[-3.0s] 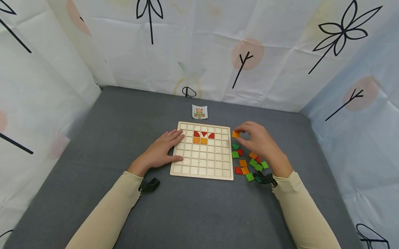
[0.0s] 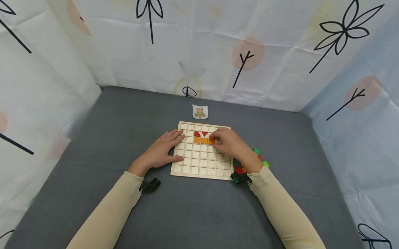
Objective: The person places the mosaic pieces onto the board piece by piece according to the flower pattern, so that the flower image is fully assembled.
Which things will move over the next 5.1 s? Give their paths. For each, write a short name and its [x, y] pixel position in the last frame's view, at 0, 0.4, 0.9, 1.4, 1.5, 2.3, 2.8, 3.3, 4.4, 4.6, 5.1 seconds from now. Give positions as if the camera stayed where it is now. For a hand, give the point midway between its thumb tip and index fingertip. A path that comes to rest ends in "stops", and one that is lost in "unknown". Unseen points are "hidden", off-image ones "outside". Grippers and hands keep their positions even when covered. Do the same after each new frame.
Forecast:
right hand: [211, 142] [213, 141] [225, 140] [236, 140] [239, 140] [254, 147] [254, 154] [252, 157] stops

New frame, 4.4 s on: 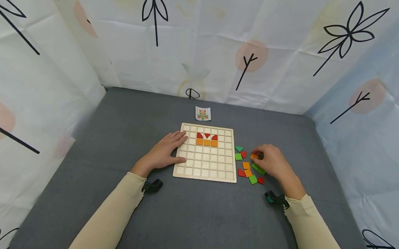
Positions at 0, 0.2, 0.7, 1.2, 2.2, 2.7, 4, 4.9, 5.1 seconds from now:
orange square tile: [254, 156] [254, 156] [253, 156] [255, 152] [244, 149] [235, 146] [213, 145] [207, 148] [207, 148]
right hand: [252, 158] [252, 158] [252, 158] [253, 155] [242, 151] [233, 149] [211, 147] [203, 150] [203, 150]

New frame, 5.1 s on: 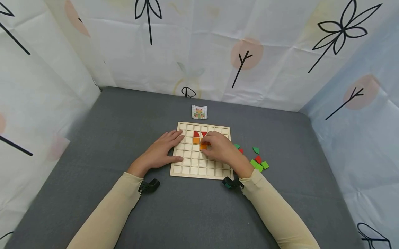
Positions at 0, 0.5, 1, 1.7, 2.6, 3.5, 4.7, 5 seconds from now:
right hand: [200, 149] [200, 149] [204, 147] [227, 141] [255, 142] [255, 151] stops

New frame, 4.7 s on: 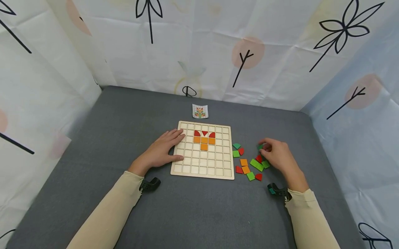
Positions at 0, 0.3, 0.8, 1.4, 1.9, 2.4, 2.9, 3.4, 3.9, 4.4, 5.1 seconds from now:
dark green quarter-circle tile: [260, 147] [256, 147] [245, 147] [236, 148] [236, 149] [236, 149] [237, 149] [236, 148] [235, 148] [226, 148] [215, 148]
right hand: [259, 148] [256, 148] [247, 148] [237, 150] [234, 151] [236, 152] [236, 152] [236, 150] [235, 149] [225, 150] [213, 149]

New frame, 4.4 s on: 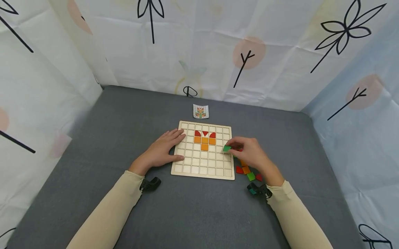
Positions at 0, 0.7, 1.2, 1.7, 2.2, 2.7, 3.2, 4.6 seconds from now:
dark green quarter-circle tile: [226, 149] [215, 148] [212, 149] stops
right hand: [226, 150] [214, 150] [212, 149] [212, 148] [214, 146] [232, 139] [238, 141] [236, 148]

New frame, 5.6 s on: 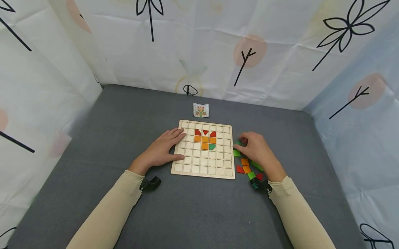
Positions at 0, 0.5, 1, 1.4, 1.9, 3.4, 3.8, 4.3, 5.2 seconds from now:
dark green quarter-circle tile: [239, 143] [238, 143] [238, 142] [237, 141] [234, 138] [205, 141] [199, 143] stops
right hand: [236, 145] [237, 146] [238, 145] [237, 143] [232, 141] [202, 143] [198, 145] stops

